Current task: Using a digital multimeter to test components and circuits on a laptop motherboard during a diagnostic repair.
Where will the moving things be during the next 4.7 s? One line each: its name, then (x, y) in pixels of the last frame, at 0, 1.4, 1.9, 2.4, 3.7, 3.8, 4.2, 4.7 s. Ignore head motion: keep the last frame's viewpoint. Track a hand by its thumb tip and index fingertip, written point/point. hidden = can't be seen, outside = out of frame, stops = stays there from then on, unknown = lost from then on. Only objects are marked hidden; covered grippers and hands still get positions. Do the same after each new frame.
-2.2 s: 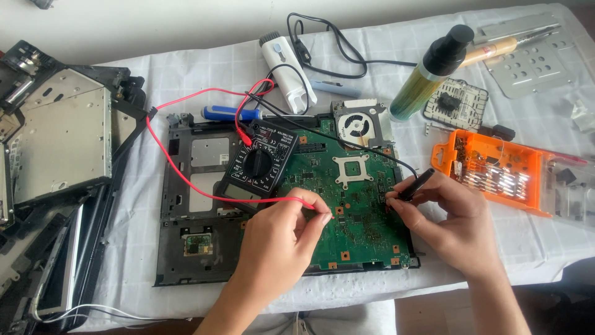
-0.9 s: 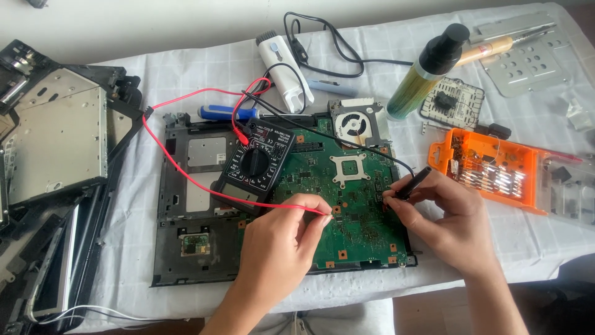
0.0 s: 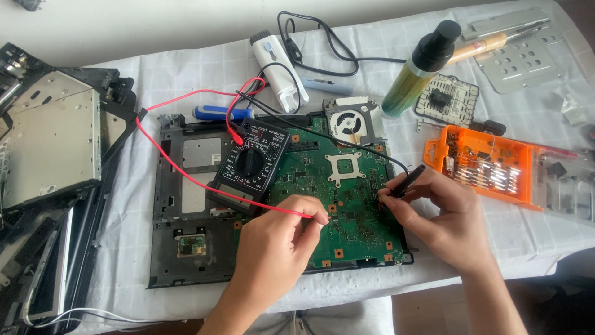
black multimeter probe: (407, 181) (407, 182) (407, 181) (407, 182) (403, 195) (399, 205) (406, 199) (411, 118)
right hand: (386, 203)/(394, 197) (386, 203)/(396, 199) (387, 202)/(401, 202) (387, 202)/(399, 200) (387, 206)/(388, 201) (388, 212)/(386, 202) (391, 207)/(391, 200) (389, 140)/(401, 126)

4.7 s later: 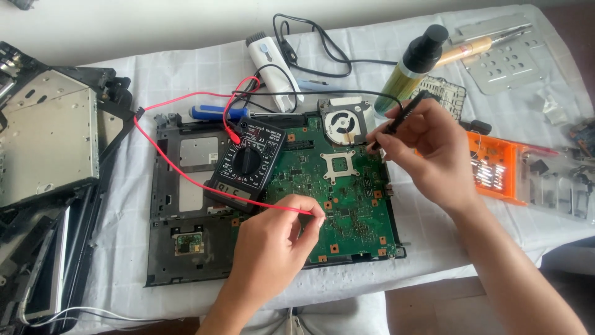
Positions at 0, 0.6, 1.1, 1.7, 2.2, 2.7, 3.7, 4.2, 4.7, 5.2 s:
black multimeter probe: (401, 117) (398, 140) (391, 162) (389, 174) (392, 172) (391, 173) (395, 176) (401, 158) (390, 157) (386, 163)
right hand: (380, 138)/(392, 125) (375, 162)/(395, 158) (377, 182)/(386, 176) (375, 193)/(379, 183) (375, 191)/(383, 185) (374, 191)/(382, 185) (375, 191)/(382, 182) (376, 180)/(385, 168) (369, 181)/(376, 168) (369, 183)/(372, 169)

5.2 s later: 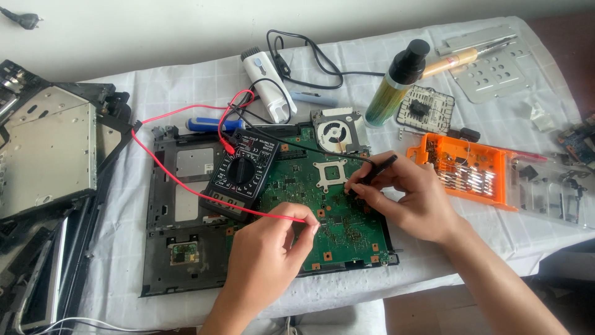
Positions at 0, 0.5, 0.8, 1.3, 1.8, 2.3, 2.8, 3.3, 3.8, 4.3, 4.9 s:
red multimeter test lead: (297, 220) (298, 221) (298, 220) (297, 219) (298, 220) (298, 220) (299, 217) (185, 248) (286, 209) (296, 210) (299, 210)
black multimeter probe: (376, 171) (352, 169) (365, 169) (363, 167) (363, 166) (365, 165) (364, 163) (364, 162) (362, 158) stops
left hand: (309, 226)/(311, 226) (309, 225)/(310, 227) (309, 224)/(311, 226) (310, 226)/(311, 227) (309, 227)/(312, 228) (309, 227)/(310, 229) (310, 224)/(310, 228) (213, 228)/(201, 236) (297, 210)/(301, 216) (306, 217)/(301, 227) (310, 217)/(304, 228)
right hand: (360, 190)/(363, 177) (343, 188)/(341, 181) (353, 186)/(350, 182) (347, 187)/(347, 179) (348, 186)/(348, 182) (348, 186)/(351, 179) (346, 187)/(349, 179) (346, 185)/(350, 179) (343, 181)/(348, 173) stops

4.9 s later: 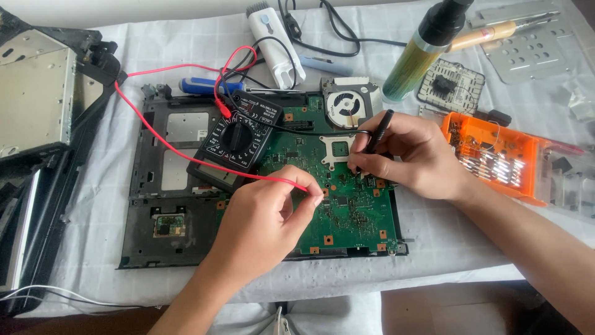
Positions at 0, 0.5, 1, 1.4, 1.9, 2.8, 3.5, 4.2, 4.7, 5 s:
red multimeter test lead: (302, 188) (306, 187) (306, 187) (306, 187) (305, 186) (306, 187) (306, 187) (304, 185) (302, 187) (256, 204)
black multimeter probe: (377, 134) (378, 134) (377, 135) (378, 134) (376, 136) (376, 138) (378, 135) (378, 134) (390, 126) (371, 172)
left hand: (314, 196)/(307, 208) (319, 193)/(316, 199) (319, 193)/(316, 199) (318, 194)/(316, 198) (319, 194)/(317, 199) (319, 194)/(317, 199) (319, 195)/(316, 200) (318, 195)/(317, 201) (315, 196)/(311, 205) (274, 211)/(273, 218)
right hand: (356, 163)/(358, 152) (357, 163)/(357, 152) (356, 164)/(358, 153) (357, 164)/(356, 152) (356, 165)/(354, 153) (355, 167)/(355, 156) (357, 165)/(358, 152) (356, 164)/(356, 152) (368, 154)/(371, 140) (348, 201)/(349, 183)

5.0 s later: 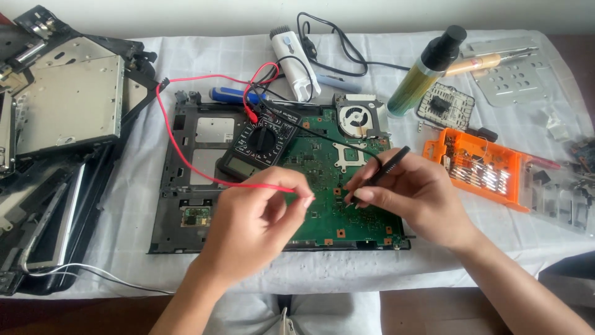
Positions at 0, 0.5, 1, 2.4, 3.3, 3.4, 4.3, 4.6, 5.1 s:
red multimeter test lead: (289, 191) (224, 197) (219, 190) (221, 196) stops
black multimeter probe: (384, 170) (328, 165) (339, 140) (372, 139) (376, 133) (377, 132) (364, 148) (358, 164) (358, 176)
left hand: (304, 198)/(303, 204) (240, 202)/(236, 202) (239, 195)/(239, 193) (244, 194)/(240, 199) stops
right hand: (364, 194)/(365, 179) (315, 201)/(311, 183) (328, 173)/(324, 156) (358, 168)/(357, 157) (358, 158)/(356, 148) (358, 159)/(360, 149) (350, 179)/(346, 162) (344, 190)/(342, 175) (345, 197)/(339, 178)

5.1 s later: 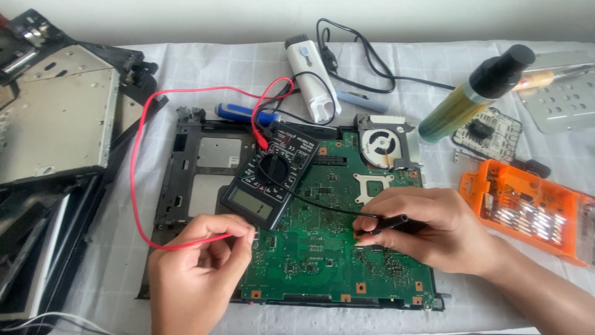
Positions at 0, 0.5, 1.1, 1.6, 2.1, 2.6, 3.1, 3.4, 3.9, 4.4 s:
red multimeter test lead: (224, 235) (222, 236) (222, 237) (222, 237) (223, 236) (230, 246) (278, 262) (296, 239) (293, 248) (295, 249)
black multimeter probe: (387, 224) (388, 217) (388, 216) (388, 216) (387, 217) (387, 217) (385, 216) (382, 211) (389, 223) (386, 220)
left hand: (248, 234)/(242, 241) (246, 236)/(241, 240) (244, 238)/(242, 243) (243, 238)/(242, 243) (243, 238)/(242, 243) (252, 246)/(251, 257) (299, 256)/(301, 263) (312, 236)/(317, 238) (308, 244)/(312, 248) (309, 244)/(313, 243)
right hand: (369, 249)/(363, 225) (369, 244)/(366, 227) (370, 243)/(367, 226) (369, 245)/(364, 225) (369, 246)/(366, 227) (370, 245)/(364, 227) (371, 241)/(363, 225) (371, 236)/(363, 227) (376, 243)/(363, 227) (374, 240)/(365, 226)

